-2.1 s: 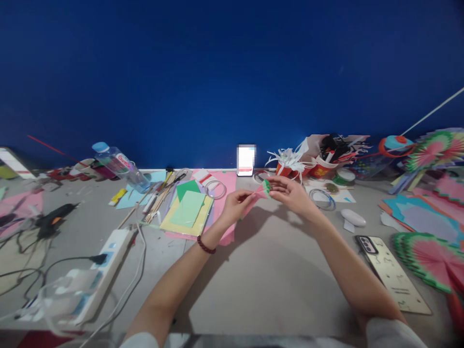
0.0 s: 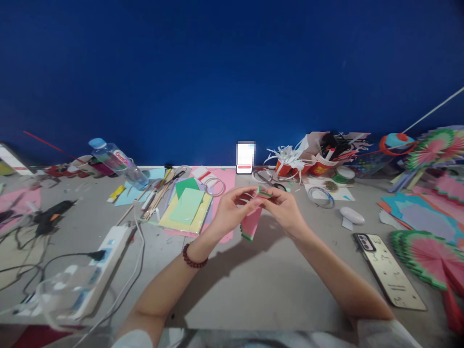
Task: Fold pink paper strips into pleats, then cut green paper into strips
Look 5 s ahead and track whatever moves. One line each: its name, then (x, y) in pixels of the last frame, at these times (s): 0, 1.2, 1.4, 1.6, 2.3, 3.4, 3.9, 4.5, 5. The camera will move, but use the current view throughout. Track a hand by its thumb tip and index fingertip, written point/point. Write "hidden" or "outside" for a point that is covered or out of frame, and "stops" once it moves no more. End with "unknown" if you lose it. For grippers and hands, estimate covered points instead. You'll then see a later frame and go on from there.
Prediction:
pink paper with green edges: (252, 217) (270, 200) (274, 198) (277, 195) (280, 191) (250, 194) (241, 190) (248, 214) (255, 214)
left hand: (262, 201)/(260, 189) (266, 211)/(264, 215) (266, 210)/(266, 213) (266, 208)/(265, 213) (259, 207)/(263, 207) (235, 189)/(234, 189) (246, 186)/(245, 197) (255, 215)/(245, 224) (247, 217)/(248, 221)
right hand: (255, 199)/(257, 201) (288, 177)/(287, 180) (297, 171)/(294, 177) (303, 169)/(298, 175) (311, 171)/(304, 172) (268, 192)/(267, 192) (252, 203)/(247, 202) (266, 203)/(257, 201) (266, 207)/(267, 213)

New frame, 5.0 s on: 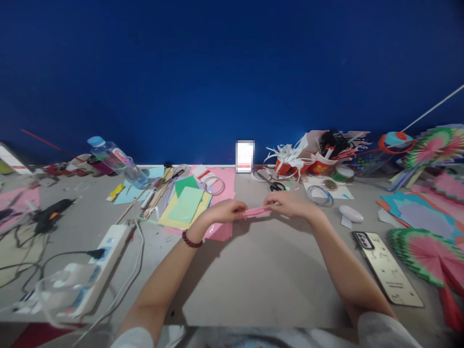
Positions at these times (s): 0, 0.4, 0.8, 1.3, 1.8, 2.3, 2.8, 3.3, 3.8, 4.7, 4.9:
pink paper with green edges: (254, 212) (252, 198) stops
left hand: (246, 215)/(247, 219) (238, 202)/(242, 203) (238, 206)/(243, 206) (240, 199)/(241, 201) (238, 203)/(241, 201) (236, 202)/(239, 203) (235, 205)/(239, 203) (233, 207)/(238, 206) (247, 218)/(243, 201) (245, 218)/(245, 204) (245, 217)/(247, 204)
right hand: (266, 205)/(266, 211) (266, 200)/(260, 201) (270, 204)/(262, 203) (270, 197)/(264, 198) (268, 199)/(262, 200) (269, 200)/(265, 201) (269, 201)/(265, 203) (270, 203)/(267, 205) (264, 210)/(260, 200) (259, 215)/(258, 201) (258, 213)/(255, 199)

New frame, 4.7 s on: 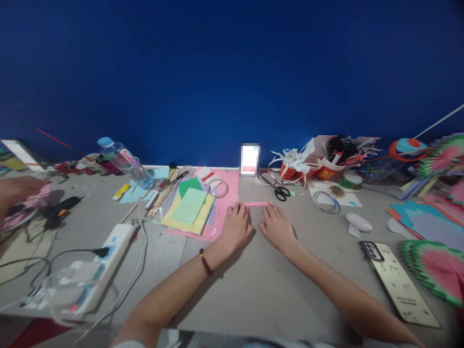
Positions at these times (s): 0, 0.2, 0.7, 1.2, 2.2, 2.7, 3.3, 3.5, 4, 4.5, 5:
pink paper with green edges: (256, 204) (255, 204) (256, 204) (255, 203) (257, 200) (258, 211) (268, 218) (268, 219) (268, 220) (260, 221) (262, 221)
left hand: (249, 222)/(249, 208) (249, 220)/(251, 207) (250, 218)/(252, 204) (240, 204)/(246, 202) (240, 202)/(238, 202) (254, 216)/(255, 209) (257, 221)/(262, 218) (257, 222)/(262, 219) (261, 222)/(270, 220) (256, 220)/(264, 219) (254, 221)/(266, 219)
right hand: (264, 219)/(263, 205) (262, 217)/(259, 203) (261, 215)/(258, 202) (267, 210)/(266, 208) (277, 198)/(273, 196) (274, 212)/(267, 206) (270, 221)/(266, 214) (272, 222)/(268, 218) (270, 226)/(265, 217) (267, 222)/(258, 221) (266, 227)/(260, 221)

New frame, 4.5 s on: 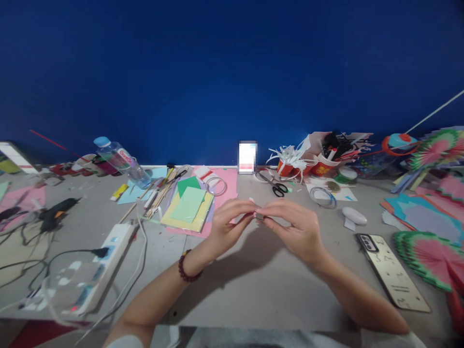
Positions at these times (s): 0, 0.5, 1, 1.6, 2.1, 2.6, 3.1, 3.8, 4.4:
left hand: (255, 214)/(262, 213) (252, 216)/(264, 213) (263, 221)/(266, 222) (260, 221)/(266, 216) (258, 221)/(263, 222) (258, 222)/(263, 221) (258, 222)/(264, 222) (252, 217)/(263, 215) (254, 220)/(266, 214)
right hand: (265, 216)/(256, 215) (264, 220)/(258, 215) (262, 227)/(257, 216) (261, 227)/(256, 211) (265, 226)/(262, 220) (270, 220)/(261, 216) (271, 221)/(261, 218) (272, 217)/(260, 214) (271, 216)/(263, 215)

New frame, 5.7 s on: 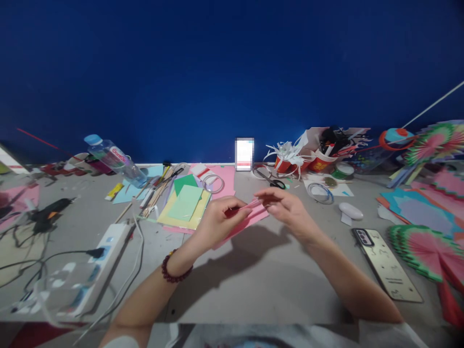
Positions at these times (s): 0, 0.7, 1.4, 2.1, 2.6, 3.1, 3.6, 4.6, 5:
pink paper with green edges: (244, 220) (238, 218) (246, 210) (240, 207) (234, 206) (251, 221) (247, 228) (253, 229) (252, 230)
left hand: (251, 210)/(250, 215) (245, 198)/(241, 208) (240, 194)/(239, 207) (231, 188)/(233, 200) (227, 185)/(227, 197) (250, 212)/(254, 211) (253, 207)/(252, 209) (252, 215)/(257, 213) (252, 212)/(256, 213)
right hand: (262, 207)/(254, 197) (255, 208)/(265, 213) (246, 205)/(245, 203) (242, 211)/(242, 218) (240, 229)/(240, 231) (263, 204)/(259, 198) (261, 211)/(263, 209) (259, 212)/(259, 216) (259, 212)/(263, 206)

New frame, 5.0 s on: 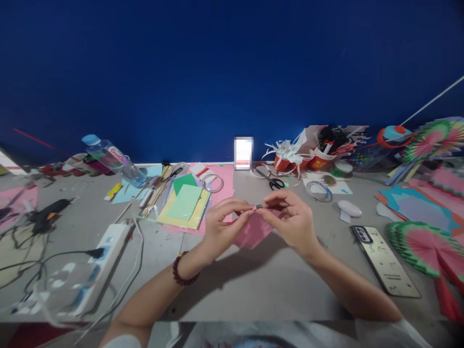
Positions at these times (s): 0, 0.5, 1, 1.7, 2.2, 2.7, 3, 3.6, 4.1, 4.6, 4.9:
pink paper with green edges: (252, 228) (251, 229) (252, 224) (254, 225) (253, 222) (253, 217) (253, 216) (256, 208) (256, 207) (252, 213) (251, 217)
left hand: (251, 211)/(255, 212) (253, 210)/(254, 212) (254, 208)/(255, 209) (255, 213)/(259, 212) (252, 211)/(259, 212) (249, 209)/(248, 209) (252, 210)/(247, 208) (249, 205)/(240, 205) (249, 205)/(245, 205) (249, 204)/(245, 207) (249, 204)/(245, 212)
right hand: (258, 210)/(262, 204) (256, 210)/(255, 207) (257, 205)/(256, 207) (260, 202)/(259, 205) (261, 200)/(260, 203) (264, 197)/(265, 199) (266, 196)/(266, 198) (277, 189)/(276, 191) (276, 189)/(275, 191) (265, 198)/(265, 200) (263, 198)/(262, 201)

